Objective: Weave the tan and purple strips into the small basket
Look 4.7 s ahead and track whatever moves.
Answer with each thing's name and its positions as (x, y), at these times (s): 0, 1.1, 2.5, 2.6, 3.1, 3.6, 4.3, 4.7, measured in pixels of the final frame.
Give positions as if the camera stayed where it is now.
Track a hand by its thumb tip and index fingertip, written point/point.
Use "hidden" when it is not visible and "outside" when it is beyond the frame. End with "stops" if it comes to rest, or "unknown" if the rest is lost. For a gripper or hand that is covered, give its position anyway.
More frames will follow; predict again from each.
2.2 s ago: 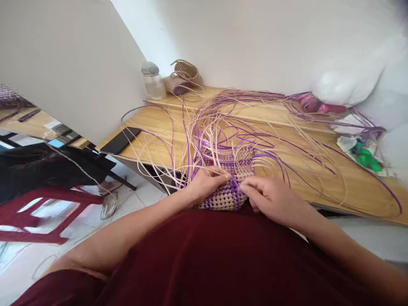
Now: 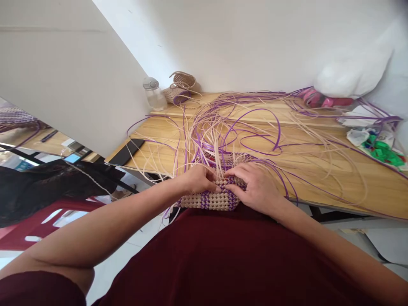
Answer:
tan and purple woven basket in progress: (215, 184) (226, 183) (223, 184) (225, 184) (223, 183) (220, 184) (223, 186) (220, 184)
long purple strip: (271, 115) (290, 141) (278, 154) stops
long tan strip: hidden hidden (227, 159) (232, 166) (228, 166) (228, 185) (229, 199) (229, 189)
left hand: (223, 191)/(219, 189) (235, 184)/(229, 181) (233, 187)/(230, 184) (232, 187)/(231, 185) (229, 185)/(232, 187) (230, 182)/(224, 185) (230, 187)/(224, 188) (231, 187)/(224, 182)
right hand: (229, 185)/(226, 177) (294, 128)/(304, 135) (235, 162)/(225, 160) (237, 163)/(229, 161) (240, 181)/(228, 167) (226, 191)/(220, 166) (219, 167)/(222, 169) (232, 175)/(233, 178)

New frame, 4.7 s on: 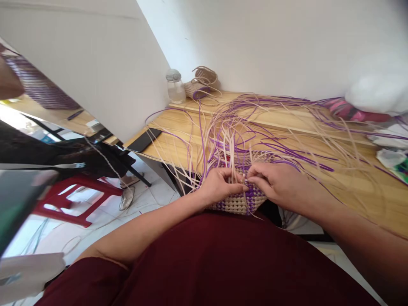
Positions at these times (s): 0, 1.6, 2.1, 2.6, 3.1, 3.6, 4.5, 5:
tan and purple woven basket in progress: (237, 184) (236, 186) (239, 186) (240, 185) (240, 183) (246, 164) (253, 134) (256, 137)
long tan strip: (246, 191) (248, 197) (249, 195) (251, 195) (253, 188) (268, 164) (266, 142) (264, 143)
left hand: (250, 189)/(241, 184) (252, 188)/(245, 182) (249, 180)/(244, 184) (257, 184)/(247, 184) (259, 181)/(248, 182) (270, 151)/(260, 157) (267, 132)/(262, 136) (267, 134)/(259, 136)

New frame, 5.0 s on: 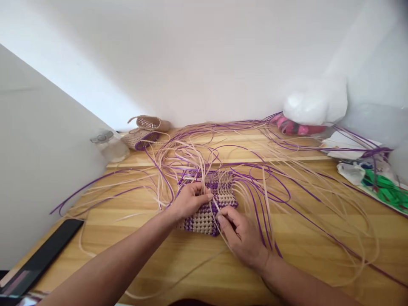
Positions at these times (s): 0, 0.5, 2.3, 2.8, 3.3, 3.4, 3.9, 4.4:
tan and purple woven basket in progress: (205, 202) (210, 196) (187, 290) (186, 294) outside outside outside outside
long tan strip: (217, 207) (223, 204) (290, 262) (248, 281) (200, 303) (200, 302) outside outside
left hand: (216, 195)/(210, 197) (221, 194)/(213, 196) (193, 281)/(186, 277) (199, 286)/(188, 285) outside/(191, 301) outside/(192, 297) outside/(195, 302) outside
right hand: (221, 215)/(221, 221) (227, 218)/(224, 222) (323, 279)/(342, 286) unknown

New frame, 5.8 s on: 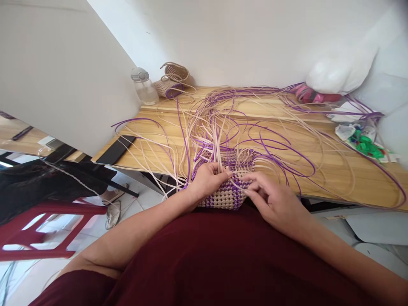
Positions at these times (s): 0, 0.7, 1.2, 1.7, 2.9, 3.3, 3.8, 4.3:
long tan strip: (237, 184) (234, 176) (245, 163) (251, 98) (233, 166) hidden hidden hidden
left hand: (235, 174)/(228, 177) (236, 179)/(229, 179) (237, 179)/(230, 180) (236, 177)/(229, 181) (238, 180)/(231, 180) (240, 181)/(232, 180) (242, 181)/(235, 181) (244, 182)/(237, 182)
right hand: (250, 190)/(243, 185) (239, 171)/(238, 174) (259, 149)/(260, 152) (249, 133)/(246, 133) (238, 171)/(230, 170) (232, 171)/(231, 173) (234, 174)/(233, 175) (231, 176)/(231, 179)

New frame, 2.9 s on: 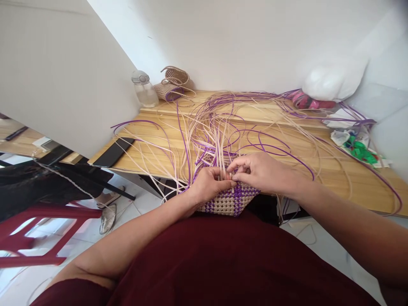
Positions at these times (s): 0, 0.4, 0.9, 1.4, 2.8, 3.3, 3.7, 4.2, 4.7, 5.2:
tan and purple woven basket in progress: (226, 187) (226, 187) (229, 186) (229, 187) (230, 186) (234, 191) (235, 192) (228, 187) stops
long tan strip: hidden hidden hidden hidden (233, 131) (243, 155) (239, 171) (231, 179) (230, 184) (233, 180)
left hand: (237, 184)/(230, 184) (240, 185)/(231, 184) (241, 185)/(234, 185) (243, 186)/(236, 186) (242, 183)/(234, 184) (244, 189)/(236, 182) (242, 182)/(239, 178) (235, 186)/(234, 185) (232, 187)/(231, 189) (236, 184)/(234, 185)
right hand: (237, 175)/(229, 174) (232, 175)/(230, 176) (233, 178)/(232, 179) (230, 180)/(230, 183) (245, 97)/(252, 109) (229, 178)/(229, 178) (222, 176)/(223, 180) (239, 197)/(240, 193) (243, 203)/(243, 205) (241, 199)/(246, 207)

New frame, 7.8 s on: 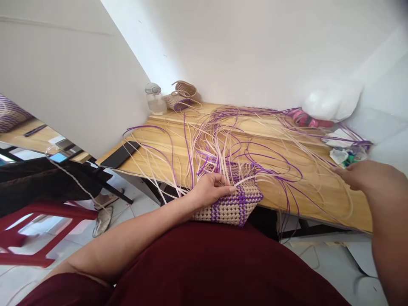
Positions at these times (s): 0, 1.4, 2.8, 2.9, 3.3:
long tan strip: (274, 174) (239, 172) (239, 182) (236, 175) (226, 179)
left hand: (240, 189)/(229, 191) (233, 197)/(231, 193) (234, 191)/(224, 194) (235, 194)/(227, 196) (234, 196)/(225, 196)
right hand: (332, 148)/(352, 162) (252, 185)/(238, 175) (254, 185)/(252, 195) (250, 200)/(254, 213) (236, 177)/(232, 182)

